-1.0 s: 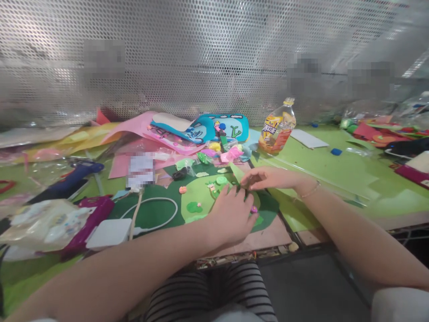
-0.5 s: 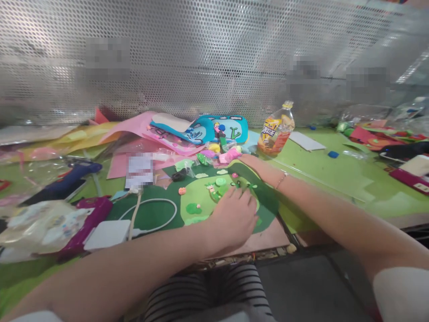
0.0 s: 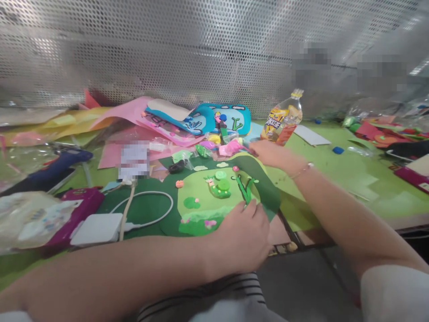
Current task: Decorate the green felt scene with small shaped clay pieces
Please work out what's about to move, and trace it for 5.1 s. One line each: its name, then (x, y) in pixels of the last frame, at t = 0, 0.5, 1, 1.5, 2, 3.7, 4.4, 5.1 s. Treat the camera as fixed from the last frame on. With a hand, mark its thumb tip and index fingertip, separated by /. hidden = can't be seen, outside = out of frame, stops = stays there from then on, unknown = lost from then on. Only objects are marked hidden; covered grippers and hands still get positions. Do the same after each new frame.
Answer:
pink plastic sculpting tool: hidden (262, 160) (255, 166) (256, 166) (255, 167) hidden hidden hidden
black clay in clear plastic wrap: (177, 166) (177, 166) (177, 166) (177, 166) (177, 166) (177, 166) (184, 159) (228, 163)
left hand: (276, 245)/(265, 218) (283, 271)/(291, 238) (271, 272)/(293, 247) (271, 269)/(292, 247) (272, 268)/(292, 247) (266, 219)/(278, 206) (184, 168)/(180, 163) (218, 168)/(218, 166)

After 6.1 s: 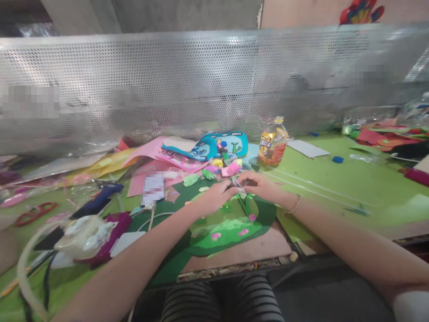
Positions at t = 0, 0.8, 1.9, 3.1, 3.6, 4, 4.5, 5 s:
black clay in clear plastic wrap: (235, 183) (233, 183) hidden (190, 190) stops
left hand: (240, 187)/(237, 192) (236, 184)/(229, 194) (201, 184)/(202, 173) (280, 273)/(286, 242) stops
right hand: (241, 188)/(238, 185) (241, 185)/(240, 181) (243, 180)/(240, 176) (242, 183)/(239, 183) (243, 186)/(242, 187) (243, 189)/(249, 189) (243, 186)/(240, 186) (243, 186)/(244, 186)

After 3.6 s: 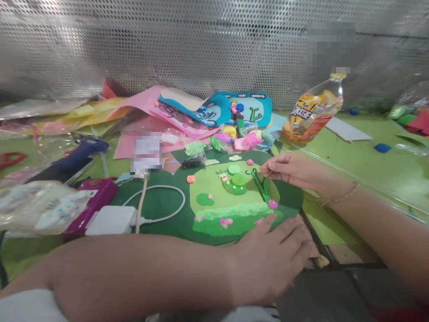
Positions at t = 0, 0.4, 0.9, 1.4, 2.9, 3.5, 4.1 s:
right hand: (267, 166)/(263, 167) (268, 171)/(273, 172) (267, 167)/(260, 165) (267, 166)/(266, 166) (267, 171)/(257, 157) (270, 169)/(267, 161) (269, 170)/(267, 162)

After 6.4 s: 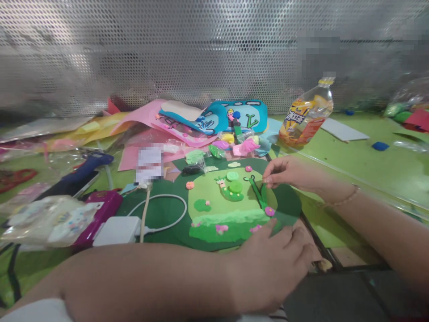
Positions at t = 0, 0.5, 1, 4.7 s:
small black clay piece: (263, 178) (263, 175) (270, 160) (261, 165)
left hand: (299, 271)/(312, 246) (300, 272)/(312, 245) (298, 273)/(313, 245) (268, 143)/(271, 142)
right hand: (263, 182)/(265, 180) (264, 179)/(265, 177) (264, 163)/(272, 181) (261, 170)/(256, 169)

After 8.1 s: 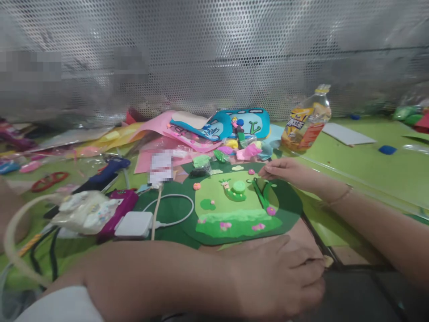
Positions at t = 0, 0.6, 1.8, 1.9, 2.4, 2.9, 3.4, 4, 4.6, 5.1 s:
left hand: (309, 301)/(323, 284) (301, 294)/(309, 287) unknown
right hand: (263, 169)/(259, 174) (262, 174)/(260, 176) (184, 158)/(187, 160) (183, 157)/(185, 161) (253, 171)/(257, 170) (266, 173)/(259, 170) (267, 169)/(266, 167) (267, 167)/(264, 164) (266, 173)/(259, 165) (267, 173)/(261, 167)

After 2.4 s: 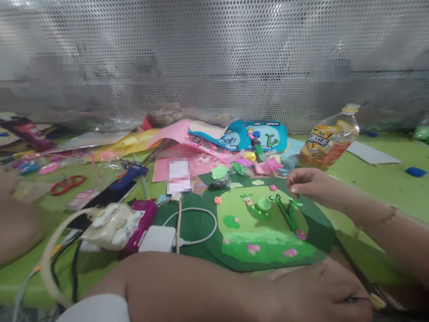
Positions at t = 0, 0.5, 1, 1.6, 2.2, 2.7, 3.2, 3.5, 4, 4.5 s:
small black clay piece: (290, 187) (294, 188) (298, 187) (297, 187) (295, 188) (300, 187) (303, 188) (301, 185) (302, 184) (304, 185)
right hand: (285, 190)/(286, 188) (295, 191)/(286, 187) (298, 188)/(295, 185) (297, 185)/(293, 182) (296, 192)/(286, 182) (299, 192)/(289, 185) (301, 194)/(302, 191) (299, 190)/(293, 188) (302, 190)/(305, 190) (302, 190)/(306, 192)

